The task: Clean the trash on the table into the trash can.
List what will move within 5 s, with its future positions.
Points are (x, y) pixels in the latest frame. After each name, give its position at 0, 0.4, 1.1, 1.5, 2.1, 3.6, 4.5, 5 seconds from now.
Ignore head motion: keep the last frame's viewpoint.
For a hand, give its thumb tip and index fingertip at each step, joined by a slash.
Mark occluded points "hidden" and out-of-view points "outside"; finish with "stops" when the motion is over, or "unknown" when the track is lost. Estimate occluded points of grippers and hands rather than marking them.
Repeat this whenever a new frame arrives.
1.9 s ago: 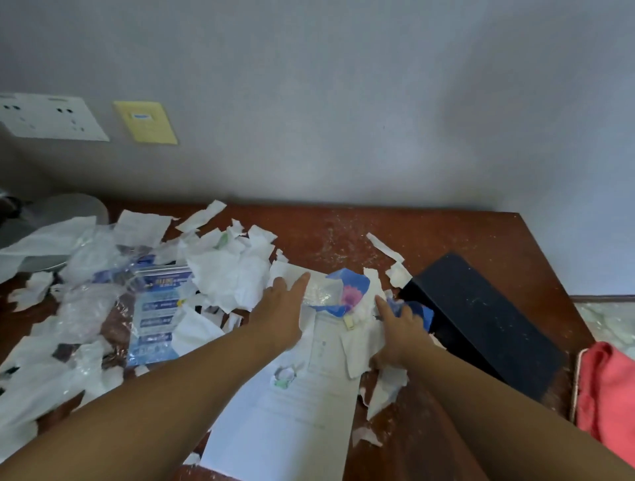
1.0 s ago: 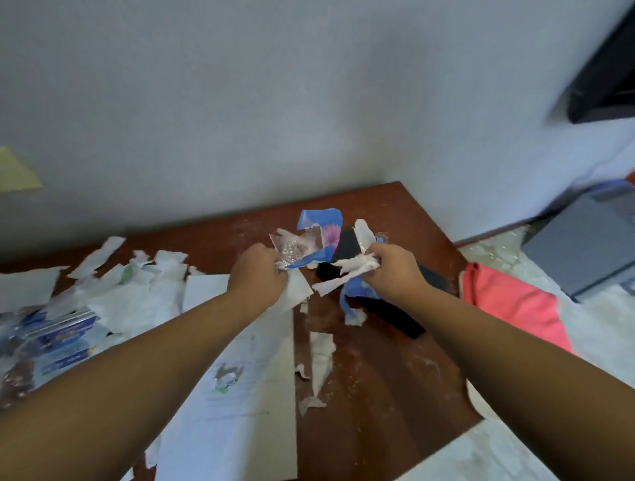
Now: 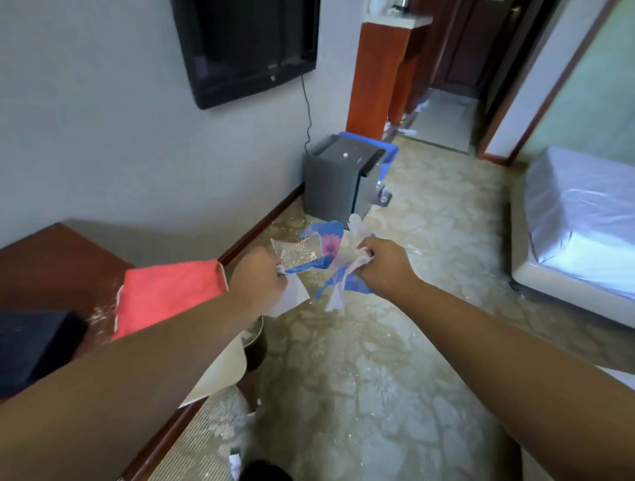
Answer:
blue and pink clear wrapper with tissue: (311, 249) (335, 214) (246, 206) (229, 261) (222, 321) (250, 298) hidden hidden
tissue and blue wrapper bunch: (347, 268) (363, 226) (269, 207) (250, 252) (243, 316) hidden hidden hidden
left hand: (277, 263)/(278, 273) (305, 220)/(304, 224) (233, 227)/(235, 228) (237, 271)/(239, 277) (241, 324)/(223, 325) outside outside outside
right hand: (358, 259)/(358, 257) (370, 218)/(371, 219) (268, 205)/(270, 199) (246, 254)/(246, 250) (244, 316)/(233, 311) (108, 349)/(67, 329) (73, 373)/(58, 386) outside

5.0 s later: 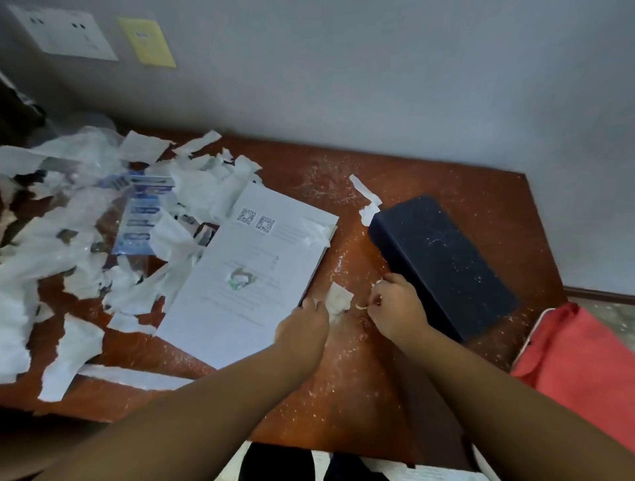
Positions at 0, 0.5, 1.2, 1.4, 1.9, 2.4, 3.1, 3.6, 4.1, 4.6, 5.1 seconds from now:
bunch of small white paper scraps: (337, 300) (325, 296) (322, 275) (355, 203) (354, 218) (331, 321) (255, 252) (228, 236) (131, 278) (59, 353) (89, 328)
long white paper strip: (134, 378) (134, 378) (134, 378) (134, 378) (134, 378) (134, 378) (134, 378) (134, 378) (134, 378) (130, 388) (125, 399)
large crumpled white tissue wad: (14, 322) (14, 322) (14, 322) (14, 322) (14, 322) (14, 322) (14, 322) (14, 322) (14, 322) (11, 310) (40, 290)
left hand: (307, 334)/(316, 300) (298, 297)/(306, 293) (244, 274)/(246, 268) (244, 278)/(250, 261) (317, 231)/(322, 215) (302, 239)/(304, 241) (246, 257)/(247, 254) (123, 304)/(135, 306) outside outside/(11, 317) (31, 310)/(51, 297)
right hand: (372, 298)/(369, 299) (336, 308)/(333, 284) (337, 271)/(331, 275) (372, 198)/(366, 192) (356, 212)/(350, 202) (351, 303)/(344, 303) (266, 236)/(259, 228) (231, 237)/(226, 234) (132, 280)/(114, 274) (38, 375)/(69, 309) (92, 310)/(100, 300)

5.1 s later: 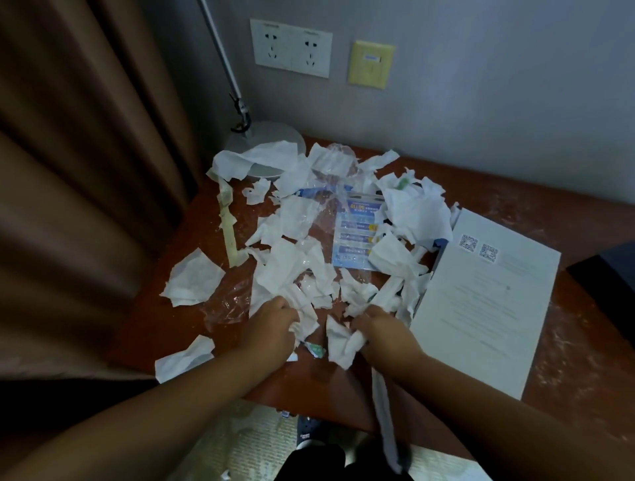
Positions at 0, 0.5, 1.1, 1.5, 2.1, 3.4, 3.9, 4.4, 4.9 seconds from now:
bunch of small white paper scraps: (344, 342) (452, 254) outside outside outside outside (610, 407) hidden hidden
long white paper strip: (384, 417) (445, 348) outside outside outside outside hidden hidden hidden
large crumpled white tissue wad: (285, 298) (328, 254) outside outside outside outside (591, 394) outside outside
left hand: (293, 318)/(300, 306) (334, 246)/(335, 233) outside outside outside outside (613, 426)/(596, 409) outside outside
right hand: (358, 326)/(351, 316) (455, 255)/(453, 259) outside unknown

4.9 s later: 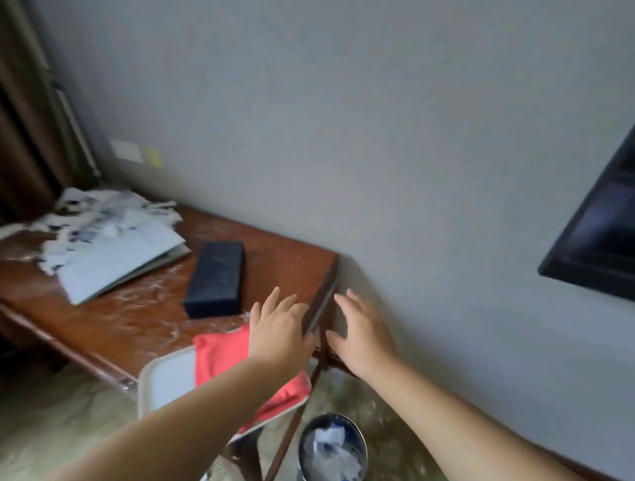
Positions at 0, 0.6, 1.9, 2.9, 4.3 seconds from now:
crumpled white tissue scraps: hidden outside outside outside (73, 203)
clear plastic wrap with tissue: hidden hidden (7, 236) (30, 232) (122, 215)
left hand: (310, 323)/(307, 292) outside outside (1, 226)/(3, 227) (105, 223)/(101, 221)
right hand: (325, 324)/(334, 284) outside outside/(27, 225) (27, 236)/(25, 236) (122, 222)/(112, 217)

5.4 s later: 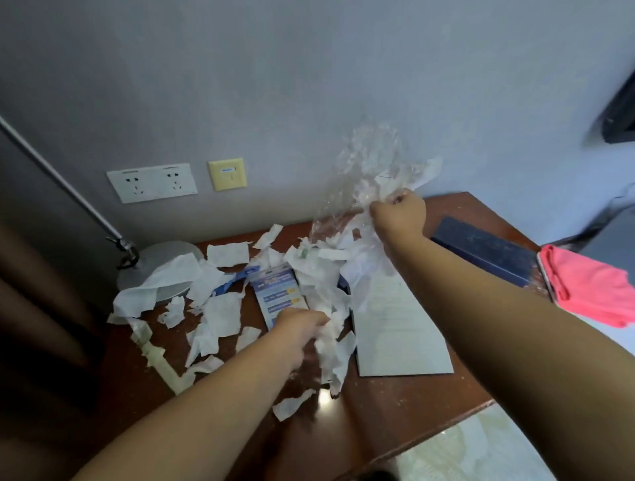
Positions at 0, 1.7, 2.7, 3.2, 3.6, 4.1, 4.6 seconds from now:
crumpled white tissue scraps: (325, 332) outside (622, 262) hidden hidden hidden hidden
clear plastic wrap with tissue: (377, 183) outside (612, 238) (544, 291) (505, 321) (542, 319) (542, 319)
left hand: (328, 320)/(324, 319) outside (617, 256)/(612, 259) unknown
right hand: (375, 206)/(387, 206) outside (623, 256)/(630, 252) unknown

